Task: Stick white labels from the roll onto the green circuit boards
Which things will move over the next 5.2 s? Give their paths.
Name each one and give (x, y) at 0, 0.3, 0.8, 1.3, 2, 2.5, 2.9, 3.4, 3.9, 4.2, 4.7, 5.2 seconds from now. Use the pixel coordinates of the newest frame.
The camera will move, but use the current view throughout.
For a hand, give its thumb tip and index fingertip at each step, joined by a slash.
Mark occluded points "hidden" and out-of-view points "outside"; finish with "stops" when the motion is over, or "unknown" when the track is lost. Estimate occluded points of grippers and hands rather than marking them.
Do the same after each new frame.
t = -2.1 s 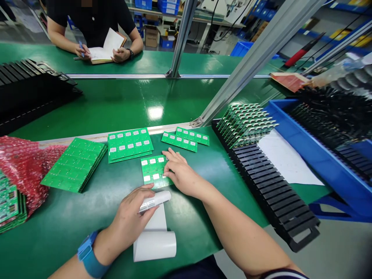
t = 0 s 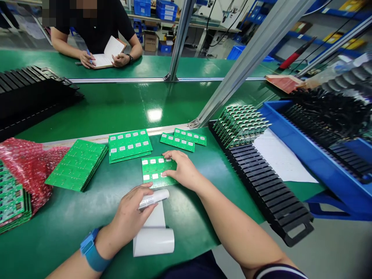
white label roll with trailing backing paper: (154, 198) (152, 198) (144, 200) (144, 200) (154, 200) (154, 198) (154, 198) (153, 198) (150, 196) (150, 194) (152, 195) (146, 201)
left hand: (154, 200)/(154, 196) (152, 199)/(150, 192) (149, 198)/(146, 178) (148, 198)/(145, 178) (154, 200)/(155, 196) (155, 199)/(156, 194) (154, 199)/(155, 194) (154, 199)/(155, 194) (152, 198)/(149, 192) (152, 198)/(146, 188) stops
right hand: (162, 174)/(164, 159) (164, 169)/(163, 163) (149, 195)/(146, 201) (148, 196)/(146, 201) (179, 164)/(180, 167) (173, 171)/(173, 174) (172, 172)/(173, 175) (170, 173)/(171, 166) (164, 176)/(165, 162) (157, 197)/(154, 192) (158, 202)/(154, 192) unknown

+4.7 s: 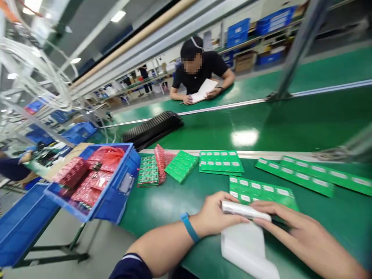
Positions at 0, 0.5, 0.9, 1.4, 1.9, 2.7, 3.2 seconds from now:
white label roll with trailing backing paper: (245, 212) (235, 217) (235, 214) (237, 213) (237, 212) (253, 217) (253, 218)
left hand: (251, 225)/(236, 202) (244, 229)/(237, 204) (240, 220)/(239, 211) (240, 217)/(239, 208) (243, 217)/(240, 206) (251, 218)/(246, 211) (251, 220)/(247, 212)

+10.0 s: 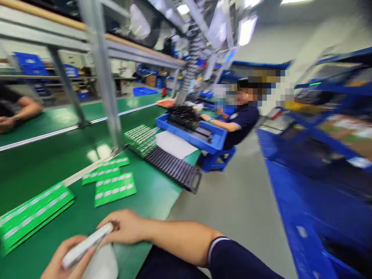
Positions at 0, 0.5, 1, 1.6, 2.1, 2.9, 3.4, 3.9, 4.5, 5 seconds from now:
white label roll with trailing backing paper: (88, 245) (89, 250) (69, 255) (67, 251) (75, 253) hidden hidden hidden (48, 278) outside
green circuit board panel: (115, 189) (115, 189) (113, 194) (127, 202) (81, 199) (32, 215) stops
green circuit board panel: hidden hidden hidden hidden hidden hidden hidden (134, 178) (99, 212) (99, 212)
left hand: (98, 241)/(89, 238) (91, 254)/(87, 248) (75, 251)/(69, 251) (74, 249)/(65, 249) (77, 257)/(71, 255) unknown
right hand: (96, 251)/(97, 233) (94, 253)/(96, 242) (123, 211)/(122, 183) (133, 204)/(127, 187) (77, 187)/(82, 187) (108, 159)/(110, 157) (145, 139)/(147, 137) (147, 165)/(142, 162) (85, 228)/(79, 226) (74, 257)/(66, 264)

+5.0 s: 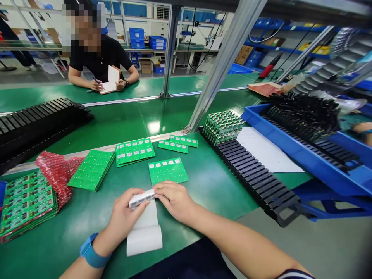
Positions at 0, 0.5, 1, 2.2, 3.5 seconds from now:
white label roll with trailing backing paper: (142, 199) (145, 200) (146, 198) (155, 206) (147, 202)
left hand: (146, 199)/(144, 196) (148, 201)/(147, 198) (149, 199)/(146, 196) (157, 206)/(158, 201) (152, 202)/(153, 198)
right hand: (154, 194)/(149, 195) (157, 195)/(153, 196) (164, 190)/(162, 193) (157, 178)/(156, 181) (157, 198)/(150, 200)

